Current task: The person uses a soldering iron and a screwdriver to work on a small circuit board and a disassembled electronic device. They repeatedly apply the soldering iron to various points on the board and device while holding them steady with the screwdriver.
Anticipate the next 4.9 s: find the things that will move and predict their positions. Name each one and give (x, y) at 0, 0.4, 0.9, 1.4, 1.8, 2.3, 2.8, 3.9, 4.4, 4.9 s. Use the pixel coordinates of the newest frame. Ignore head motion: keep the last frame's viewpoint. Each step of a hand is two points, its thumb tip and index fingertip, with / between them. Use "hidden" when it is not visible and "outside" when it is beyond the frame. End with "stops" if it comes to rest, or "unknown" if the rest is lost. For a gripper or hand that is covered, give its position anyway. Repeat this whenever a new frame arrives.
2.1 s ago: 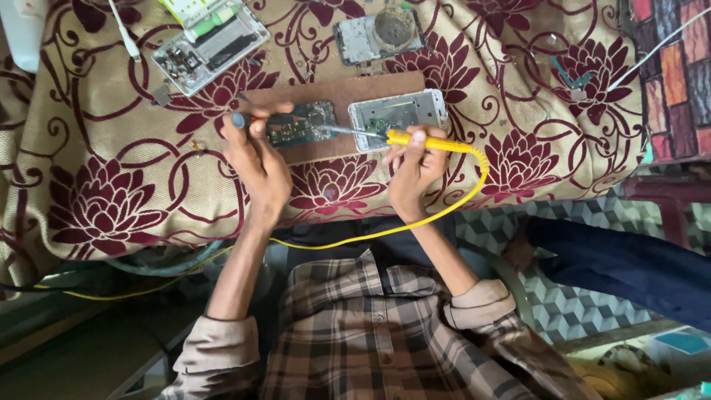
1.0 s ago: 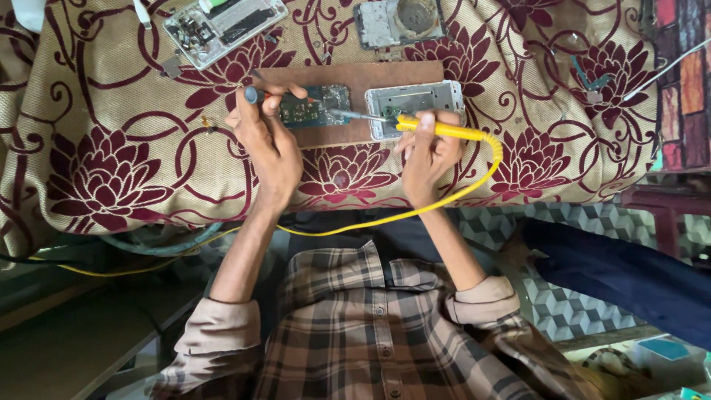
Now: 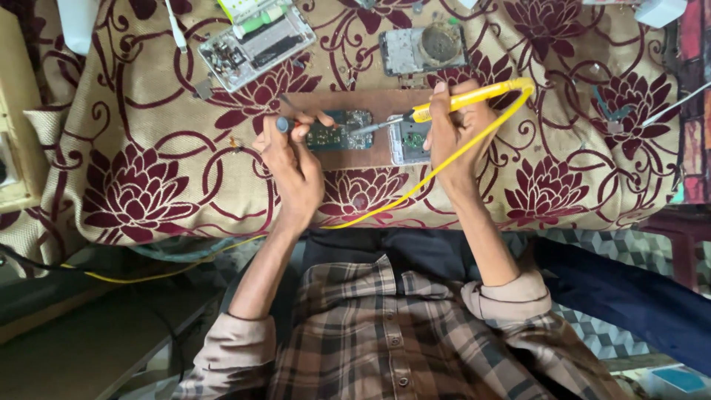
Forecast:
yellow soldering iron: (431, 110) (428, 88) (454, 112) (527, 146) (523, 166) (511, 164) (527, 158) (535, 167) (549, 167) (555, 167)
dark-handled screwdriver: (308, 126) (308, 122) (309, 123) (373, 140) (411, 134) (396, 129) (384, 125) (421, 144) (445, 167) (434, 162)
white phone frame: (428, 142) (428, 142) (428, 142) (442, 140) (446, 139) (442, 136) (441, 135) (450, 140) (461, 147) (453, 144)
left hand: (296, 121)/(307, 120) (296, 116)/(308, 117) (296, 120)/(306, 114) (361, 122)/(368, 121) (408, 109)/(411, 114) (391, 113)/(396, 115) (374, 114)/(382, 113) (416, 131)/(424, 133) (440, 157)/(441, 157) (472, 182)/(427, 144)
right hand: (437, 89)/(435, 109) (431, 62)/(425, 81) (467, 86)/(451, 104) (553, 141)/(532, 130) (543, 156)/(531, 145) (533, 163)/(521, 149) (563, 163)/(534, 147) (566, 165)/(546, 155) (584, 162)/(561, 150) (589, 159)/(567, 148)

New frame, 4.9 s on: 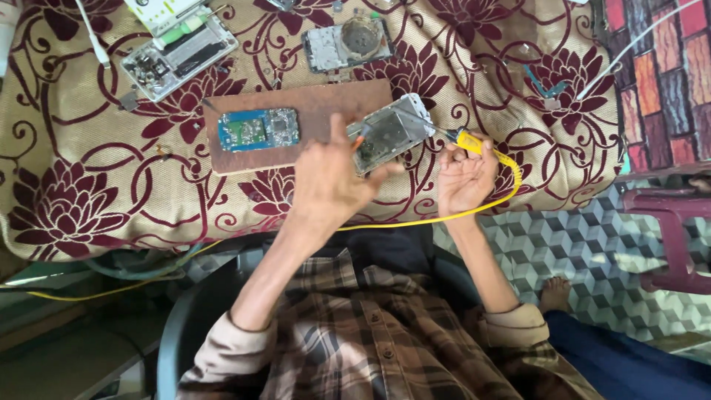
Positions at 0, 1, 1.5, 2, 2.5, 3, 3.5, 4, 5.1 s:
yellow soldering iron: (470, 142) (465, 144) (469, 143) (468, 141) (471, 133) (470, 133) (469, 132) (455, 134) (454, 130)
dark-handled screwdriver: (351, 148) (330, 153) (335, 131) (335, 130) (315, 93) (317, 117) (316, 117) (292, 115) (305, 127)
white phone frame: (388, 133) (363, 129) (364, 129) (363, 127) (367, 124) (369, 118) (368, 115) (363, 117) (357, 120)
left hand: (389, 164)/(344, 131) (335, 164)/(332, 139) (334, 134)/(344, 118) (345, 133)/(330, 127) (319, 81)/(330, 85) (303, 97)/(317, 93) (310, 99)/(323, 105) (278, 104)/(298, 103) (301, 116)/(309, 120)
right hand: (499, 130)/(479, 122) (491, 132)/(474, 126) (495, 130)/(477, 126) (495, 128)/(477, 123) (510, 126)/(472, 113) (509, 126)/(476, 113) (508, 128)/(475, 113) (490, 123)/(463, 119) (501, 111)/(461, 114)

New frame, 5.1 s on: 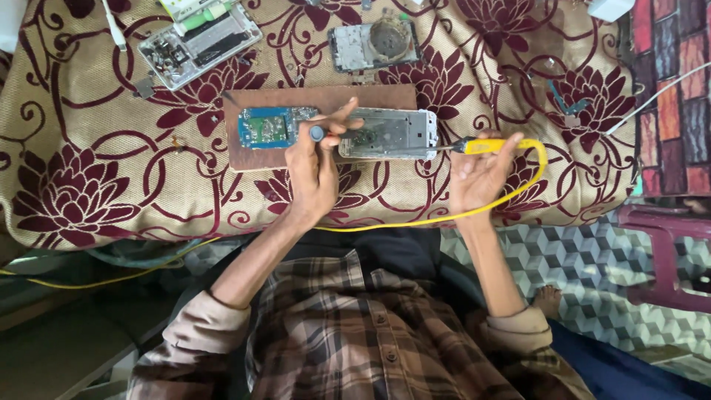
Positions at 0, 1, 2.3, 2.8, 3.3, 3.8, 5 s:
yellow soldering iron: (478, 146) (464, 155) (460, 147) (459, 124) (467, 123) (493, 116) (461, 180)
dark-handled screwdriver: (332, 136) (332, 129) (341, 137) (341, 139) (342, 140) (338, 130) (250, 181)
left hand: (329, 124)/(336, 128) (326, 126)/(338, 124) (331, 135)/(344, 131) (332, 137)/(349, 133) (332, 137)/(347, 137) (327, 133)/(340, 129) (252, 182)/(252, 167)
right hand: (528, 131)/(486, 131) (510, 150)/(478, 137) (500, 131)/(475, 140) (500, 102)/(474, 121) (511, 100)/(482, 117) (549, 107)/(508, 105) (486, 169)/(461, 182)

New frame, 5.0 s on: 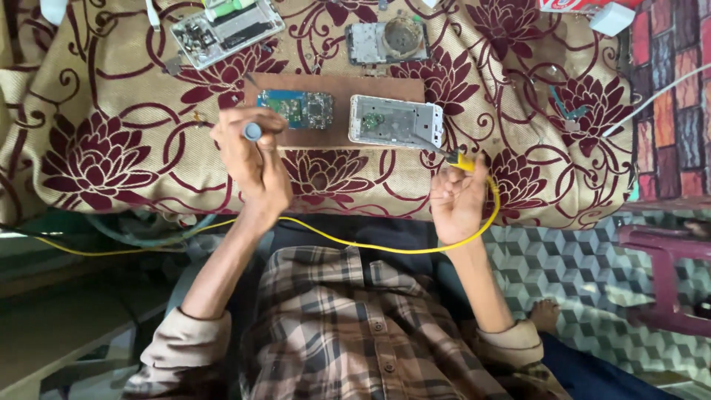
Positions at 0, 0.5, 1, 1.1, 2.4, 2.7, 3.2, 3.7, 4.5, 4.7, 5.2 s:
yellow soldering iron: (460, 162) (426, 168) (401, 152) (390, 150) (341, 80) (338, 71) (338, 71) (334, 74) (328, 69) (326, 64) (341, 80)
dark-handled screwdriver: (264, 130) (226, 108) (236, 118) (235, 116) (219, 115) (223, 116) (225, 114) (224, 114) stops
left hand: (266, 128)/(266, 120) (201, 97)/(214, 92) (220, 111)/(227, 107) (220, 112)/(227, 109) (212, 109)/(222, 107) (213, 109)/(223, 108) (212, 108)/(223, 105) (216, 109)/(225, 104) (214, 106)/(225, 103) (209, 104)/(221, 100) (213, 101)/(223, 96)
right hand: (485, 153)/(460, 164) (457, 169)/(428, 169) (436, 154)/(415, 151) (422, 150)/(405, 149) (342, 65)/(341, 75) (338, 57)/(332, 63) (343, 64)/(335, 61) (330, 69)/(340, 73) (331, 50)/(344, 74) (335, 50)/(334, 52) (343, 60)/(362, 90)

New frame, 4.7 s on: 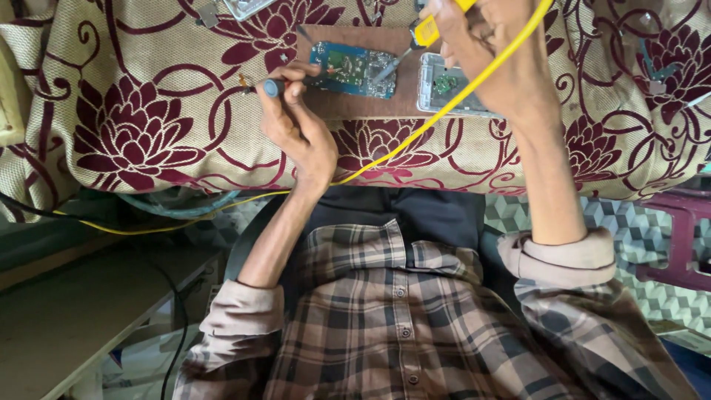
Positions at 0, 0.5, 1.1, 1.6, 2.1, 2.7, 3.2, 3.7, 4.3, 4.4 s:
yellow soldering iron: (431, 29) (442, 49) (440, 26) (448, 47) (493, 97) (468, 126) (458, 124) (445, 109) (459, 95) (458, 95)
left hand: (286, 78)/(300, 73) (293, 75)/(305, 68) (290, 73)/(302, 67) (285, 71)/(300, 67) (285, 69)/(298, 63) (293, 66)/(304, 58) (293, 66)/(305, 59) (295, 67)/(306, 60) stops
right hand: (448, 12)/(441, 14) (449, 23)/(466, 62) outside/(450, 13) (462, 11)/(450, 48) (524, 81)/(495, 96) (506, 112)/(468, 108) (491, 112)/(464, 115) (461, 93)/(454, 113) (482, 73)/(473, 112) (482, 73)/(474, 112)

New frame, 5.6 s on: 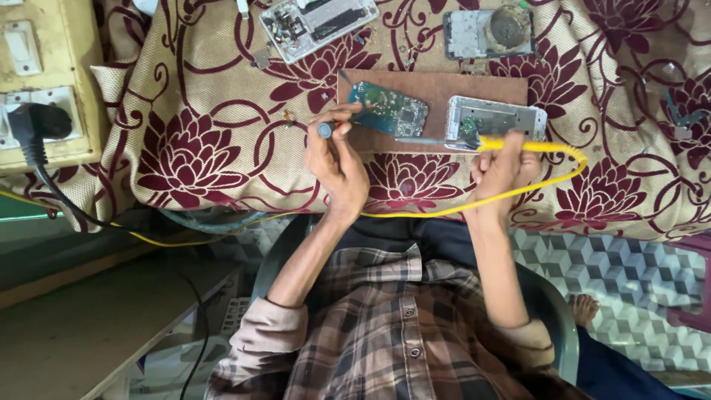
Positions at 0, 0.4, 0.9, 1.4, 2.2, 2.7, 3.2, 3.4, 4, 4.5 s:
yellow soldering iron: (491, 144) (517, 158) (525, 163) (531, 164) (514, 175) (514, 173) (511, 172) (507, 172) (522, 168) (514, 175)
dark-handled screwdriver: (340, 120) (334, 124) (342, 126) (360, 159) (390, 146) (390, 142) stops
blue circuit board: (388, 110) (393, 112) (406, 115) (429, 130) (423, 123) stops
left hand: (336, 119)/(344, 112) (324, 119)/(329, 109) (327, 124)/(333, 114) (348, 151)/(356, 151) (390, 134)/(396, 138) stops
right hand: (514, 128)/(502, 152) (549, 144)/(521, 156) (554, 148)/(526, 163) (569, 157)/(530, 161) (545, 166)/(508, 171) (542, 169)/(515, 174) (532, 164)/(525, 180) (528, 166)/(523, 182) (545, 165)/(533, 167) (539, 167)/(519, 183)

